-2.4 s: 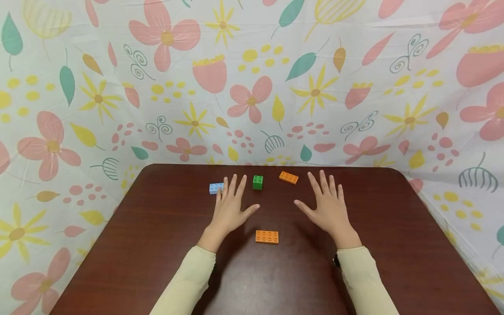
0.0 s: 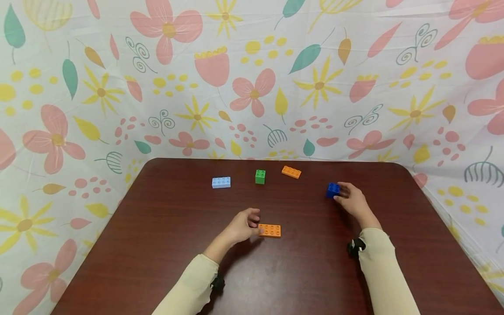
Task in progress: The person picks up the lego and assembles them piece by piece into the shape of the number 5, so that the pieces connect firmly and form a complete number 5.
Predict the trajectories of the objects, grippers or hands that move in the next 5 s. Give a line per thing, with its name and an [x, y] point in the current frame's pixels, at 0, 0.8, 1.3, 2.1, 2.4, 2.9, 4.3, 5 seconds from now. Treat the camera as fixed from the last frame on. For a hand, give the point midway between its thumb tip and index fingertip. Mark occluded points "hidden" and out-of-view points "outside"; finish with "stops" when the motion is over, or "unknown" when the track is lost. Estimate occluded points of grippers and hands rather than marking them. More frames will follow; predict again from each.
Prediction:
dark blue square lego brick: [333, 190] [330, 190] [322, 186] [301, 192] [298, 196] [287, 209] [277, 226] [277, 225]
right hand: [345, 190] [342, 189] [334, 185] [313, 191] [309, 195] [300, 208] [286, 223] [285, 225]

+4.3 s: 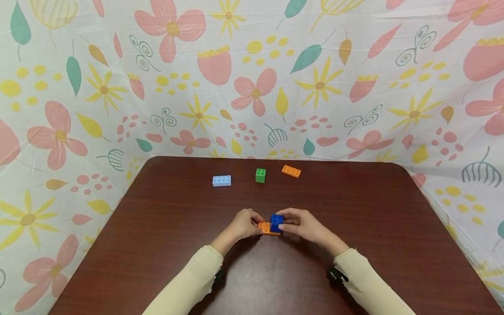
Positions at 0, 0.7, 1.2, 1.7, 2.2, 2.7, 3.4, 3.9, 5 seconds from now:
left hand: [271, 228] [271, 228] [271, 228] [271, 228] [271, 229] [271, 227] [258, 204] [238, 181] [227, 179]

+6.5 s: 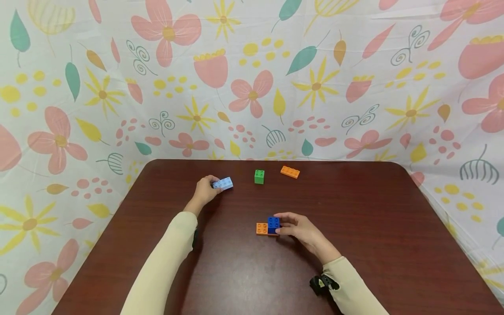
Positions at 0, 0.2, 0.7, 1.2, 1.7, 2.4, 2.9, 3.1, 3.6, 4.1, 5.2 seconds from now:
light blue rectangular lego brick: [223, 184] [226, 184] [240, 185] [248, 192] [255, 201] [266, 215] [267, 218] stops
left hand: [228, 185] [231, 185] [245, 187] [255, 193] [263, 202] [273, 216] [275, 218] [276, 219] [276, 222] stops

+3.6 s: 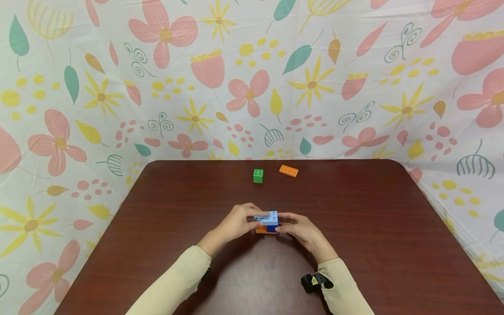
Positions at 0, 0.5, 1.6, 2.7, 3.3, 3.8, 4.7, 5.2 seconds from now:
left hand: [274, 220] [274, 222] [275, 222] [275, 217] [269, 194] [263, 174] stops

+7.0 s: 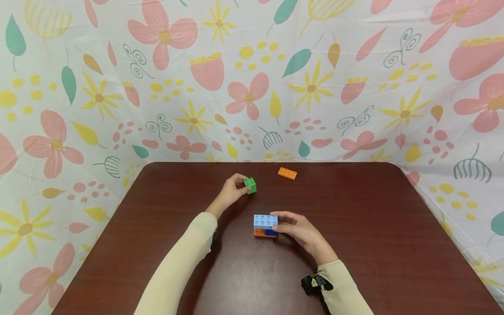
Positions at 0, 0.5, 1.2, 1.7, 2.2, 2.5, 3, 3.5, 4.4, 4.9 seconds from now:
green square lego brick: [250, 186] [251, 189] [250, 194] [254, 200] [255, 207] [256, 212] [256, 215] stops
left hand: [257, 184] [258, 187] [257, 193] [260, 199] [262, 205] [263, 209] [264, 213] [265, 214] stops

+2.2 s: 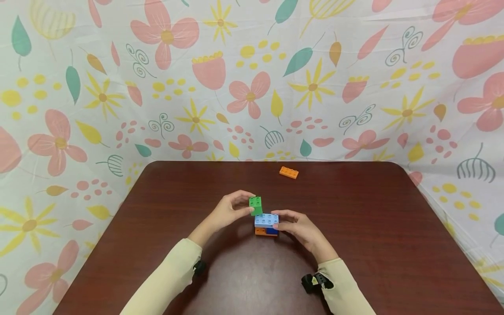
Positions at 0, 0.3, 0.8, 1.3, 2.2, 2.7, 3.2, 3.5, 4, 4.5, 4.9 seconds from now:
left hand: [263, 203] [264, 208] [265, 211] [266, 213] [269, 213] [269, 214] [268, 211] [268, 215] stops
right hand: [280, 219] [281, 219] [280, 219] [280, 219] [280, 219] [280, 219] [280, 219] [281, 219] [281, 219] [285, 207] [296, 180]

